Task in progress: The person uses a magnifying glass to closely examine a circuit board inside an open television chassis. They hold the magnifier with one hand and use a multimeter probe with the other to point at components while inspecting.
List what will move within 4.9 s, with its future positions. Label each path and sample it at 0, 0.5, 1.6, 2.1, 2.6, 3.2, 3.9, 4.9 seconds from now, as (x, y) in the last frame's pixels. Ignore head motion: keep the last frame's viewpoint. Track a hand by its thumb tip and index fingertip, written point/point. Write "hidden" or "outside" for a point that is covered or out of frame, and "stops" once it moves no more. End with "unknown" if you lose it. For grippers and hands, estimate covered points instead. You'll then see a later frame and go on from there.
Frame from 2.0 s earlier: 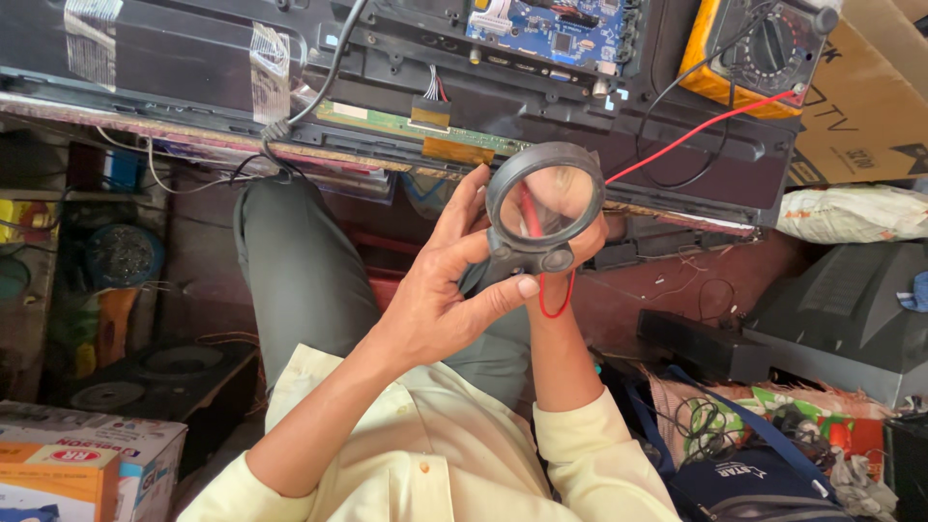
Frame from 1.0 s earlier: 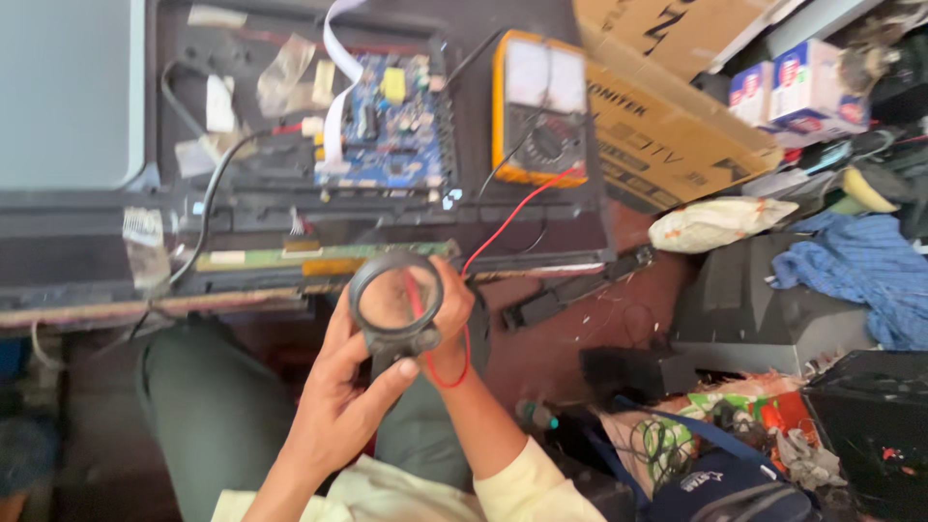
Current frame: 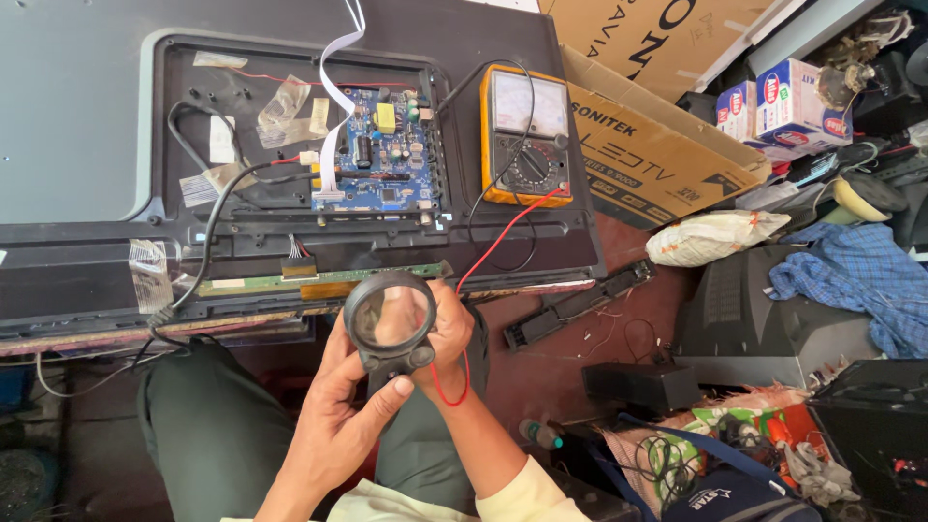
black magnifying glass: (389, 326) (387, 327) (409, 319) (406, 318) (407, 318) (401, 323) (391, 331) (404, 326)
red multimeter probe: (420, 304) (575, 169) (439, 316) (414, 316) stops
right hand: (393, 296)/(411, 302) (542, 165)/(554, 152) (420, 281)/(431, 272) (404, 281)/(415, 270) (400, 284)/(410, 272) (395, 290)/(403, 277) stops

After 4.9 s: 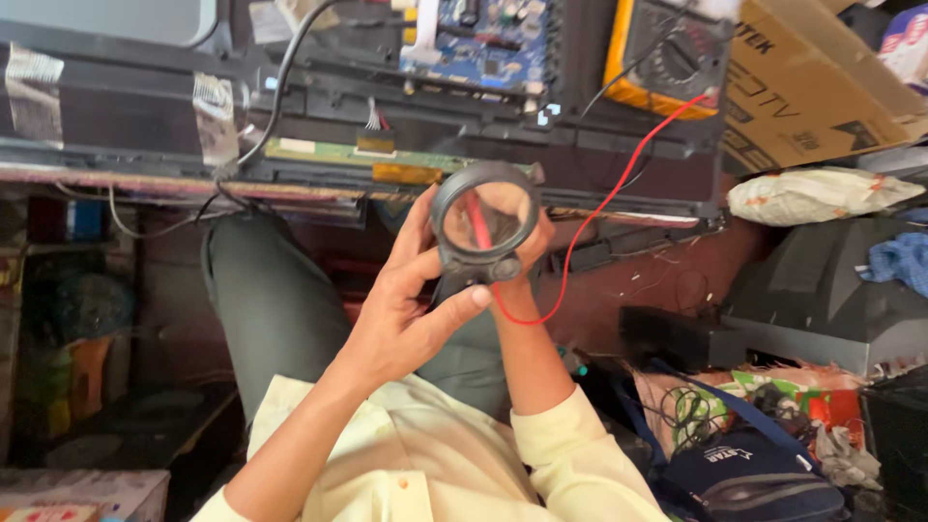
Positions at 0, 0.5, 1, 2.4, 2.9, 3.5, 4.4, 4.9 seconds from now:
black magnifying glass: (483, 226) (487, 221) (488, 223) (488, 225) (487, 228) (473, 232) (491, 222) (503, 222)
red multimeter probe: (478, 222) (495, 233) (482, 227) (478, 228) (476, 228) (475, 226) (521, 275) (517, 227)
right hand: (473, 195)/(482, 180) (485, 207)/(496, 192) (475, 202)/(488, 186) (463, 203)/(480, 183) (460, 202)/(479, 181) (463, 211)/(481, 194) (484, 200)/(503, 184) (493, 206)/(517, 189)

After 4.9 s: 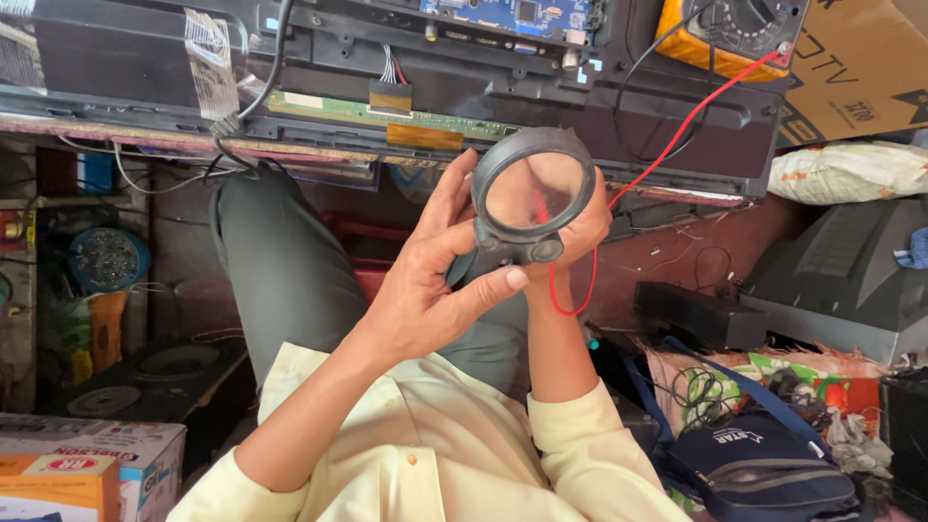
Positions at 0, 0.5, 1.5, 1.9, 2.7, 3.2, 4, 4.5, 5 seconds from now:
black magnifying glass: (528, 199) (533, 200) (547, 201) (549, 201) (548, 202) (546, 203) (546, 204) (543, 205) (527, 211)
red multimeter probe: (541, 204) (545, 207) (553, 210) (553, 209) (615, 208) (602, 186) (616, 192) (612, 190) (587, 193)
left hand: (517, 282)/(526, 236) (523, 283)/(532, 236) (536, 285)/(546, 237) (537, 284)/(546, 236) (538, 285)/(542, 234) (534, 284)/(542, 233) (534, 284)/(542, 236) (531, 285)/(541, 236) (523, 285)/(537, 246)
right hand: (517, 180)/(543, 163) (520, 179)/(549, 162) (522, 183)/(554, 162) (522, 187)/(556, 163) (551, 176)/(564, 143) (541, 174)/(563, 155) (542, 159)/(556, 151) (542, 157)/(553, 143) (527, 176)/(546, 150)

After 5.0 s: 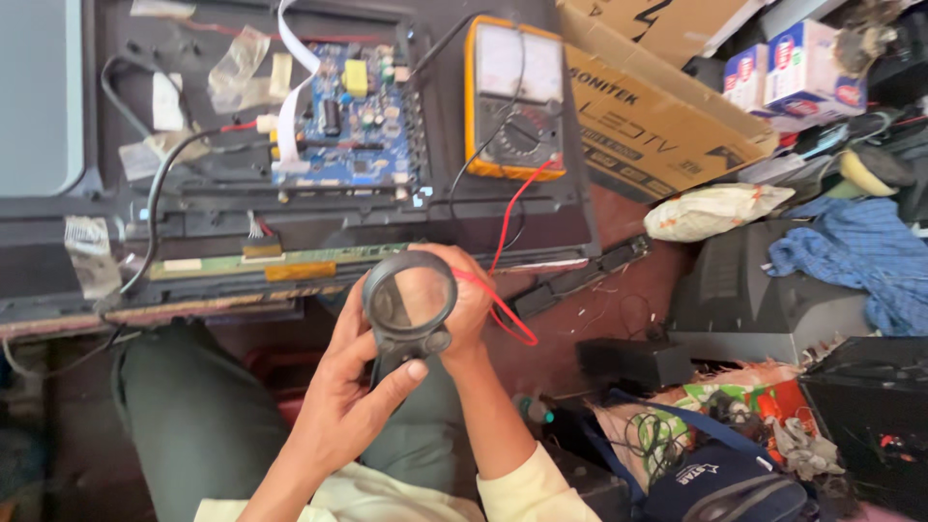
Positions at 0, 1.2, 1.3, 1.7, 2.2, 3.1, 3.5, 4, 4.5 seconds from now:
black magnifying glass: (409, 307) (412, 302) (415, 300) (420, 291) (421, 294) (419, 296) (419, 299) (411, 305) (409, 305)
red multimeter probe: (464, 276) (577, 146) (591, 160) (483, 281) (485, 267) (482, 266) (478, 268) (460, 271) (460, 273)
right hand: (409, 274)/(421, 250) (538, 140)/(548, 141) (554, 168)/(557, 151) (437, 265)/(438, 252) (419, 262)/(439, 243) (418, 259)/(435, 243) (417, 263)/(434, 243) (415, 268)/(425, 251) (413, 268)/(424, 252)

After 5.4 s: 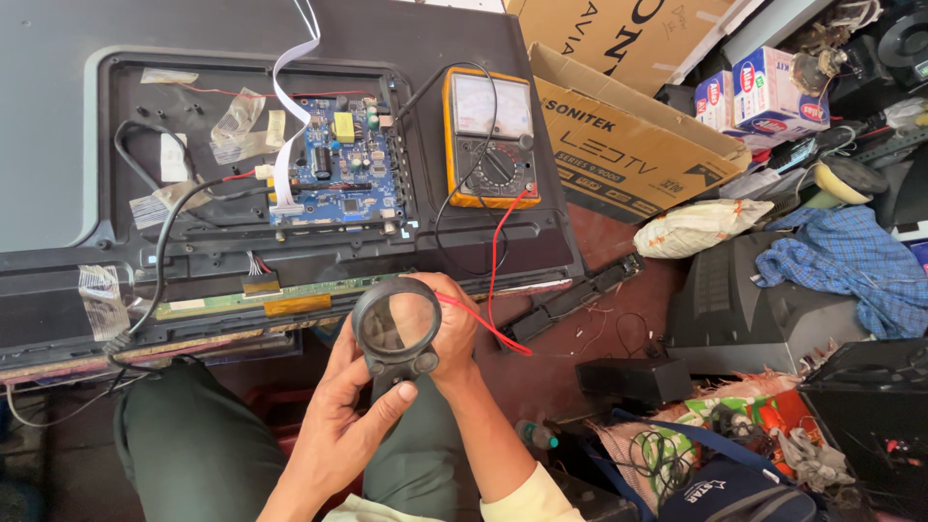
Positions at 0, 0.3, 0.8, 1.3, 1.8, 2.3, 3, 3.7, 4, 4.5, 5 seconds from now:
black magnifying glass: (396, 332) (396, 333) (396, 333) (396, 334) (397, 334) (397, 335) (403, 328) (409, 322) (408, 320) (410, 318) (418, 316)
red multimeter probe: (444, 297) (444, 298) (444, 298) (443, 298) (444, 299) (444, 298) (445, 298) (468, 290) (468, 287) (473, 289) (477, 298)
right hand: (398, 295)/(408, 282) (398, 296)/(406, 282) (398, 297)/(407, 281) (397, 297)/(406, 281) (397, 296)/(407, 283) (396, 299)/(407, 281) (397, 299)/(408, 280) (404, 286)/(421, 268) (405, 285)/(422, 268) (438, 289)/(444, 273) (424, 292)/(436, 275)

